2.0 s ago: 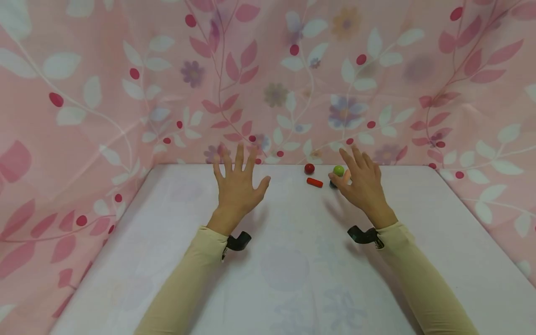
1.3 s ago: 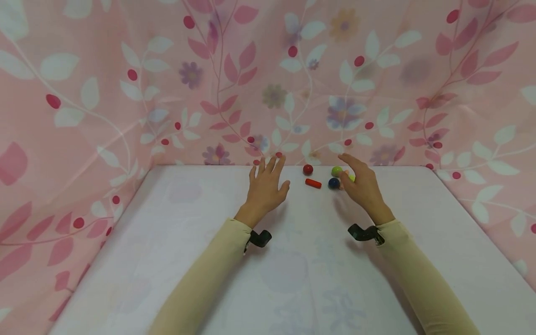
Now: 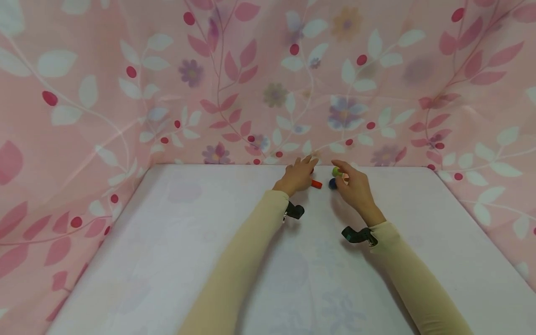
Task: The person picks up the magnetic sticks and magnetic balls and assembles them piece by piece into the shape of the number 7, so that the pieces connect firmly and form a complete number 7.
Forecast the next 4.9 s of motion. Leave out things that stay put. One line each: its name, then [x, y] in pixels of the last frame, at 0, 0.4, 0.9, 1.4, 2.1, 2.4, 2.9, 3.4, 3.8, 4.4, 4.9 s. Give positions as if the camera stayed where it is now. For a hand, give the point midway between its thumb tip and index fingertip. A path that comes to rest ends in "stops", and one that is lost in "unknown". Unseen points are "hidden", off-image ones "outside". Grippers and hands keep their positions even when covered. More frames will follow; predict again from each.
red magnetic ball: hidden hidden [307, 170] [307, 171] [300, 174] [297, 175] [292, 175] [289, 183] [282, 192] [274, 208] [267, 208]
left hand: [314, 167] [311, 174] [305, 172] [306, 170] [298, 174] [296, 176] [293, 177] [291, 185] [284, 195] [275, 210] [268, 209]
right hand: [336, 168] [344, 164] [349, 165] [340, 172] [334, 174] [333, 174] [328, 177] [317, 185] [305, 194] [293, 208] [291, 212]

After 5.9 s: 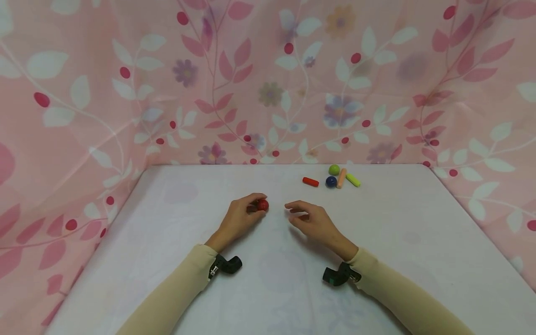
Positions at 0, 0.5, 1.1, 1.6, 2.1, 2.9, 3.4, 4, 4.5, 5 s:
right hand: [286, 214] [286, 215] [286, 216] [292, 206] [309, 191] [327, 179] [334, 178] [345, 175] [352, 176] [354, 179]

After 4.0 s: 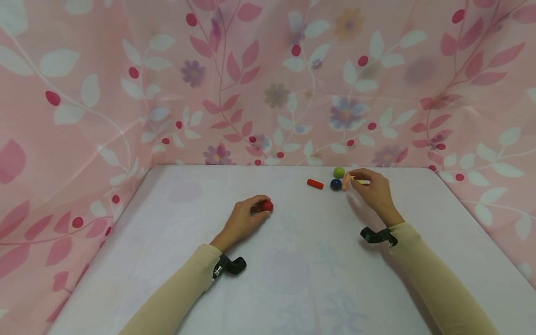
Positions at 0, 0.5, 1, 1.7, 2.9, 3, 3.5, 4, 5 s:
yellow-green magnetic stick: [358, 181] [358, 181] [357, 183] [358, 182] [356, 178] [355, 178] [347, 177] [338, 179] [315, 188]
right hand: [350, 177] [357, 179] [359, 182] [360, 183] [357, 179] [356, 178] [348, 178] [340, 179] [316, 189]

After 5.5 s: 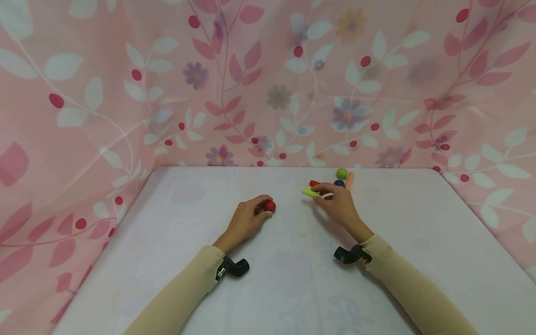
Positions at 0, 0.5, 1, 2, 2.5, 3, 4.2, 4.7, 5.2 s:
yellow-green magnetic stick: [312, 194] [308, 195] [304, 197] [297, 200] [292, 203] [290, 205] [285, 206] stops
right hand: [312, 194] [308, 196] [304, 199] [297, 202] [293, 205] [290, 206] stops

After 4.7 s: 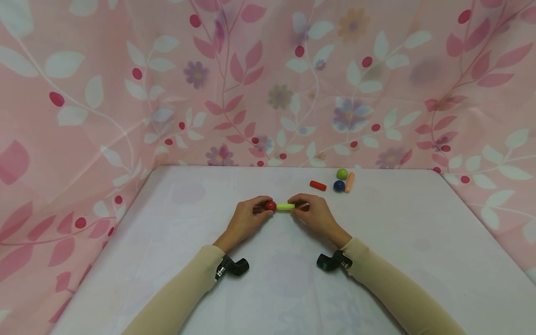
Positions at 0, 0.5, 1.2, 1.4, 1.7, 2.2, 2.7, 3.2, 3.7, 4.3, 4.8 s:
right hand: [289, 208] [289, 207] [294, 205] [297, 204] [300, 205] [307, 197] [311, 195] [315, 191] [320, 186] [333, 180] [341, 179]

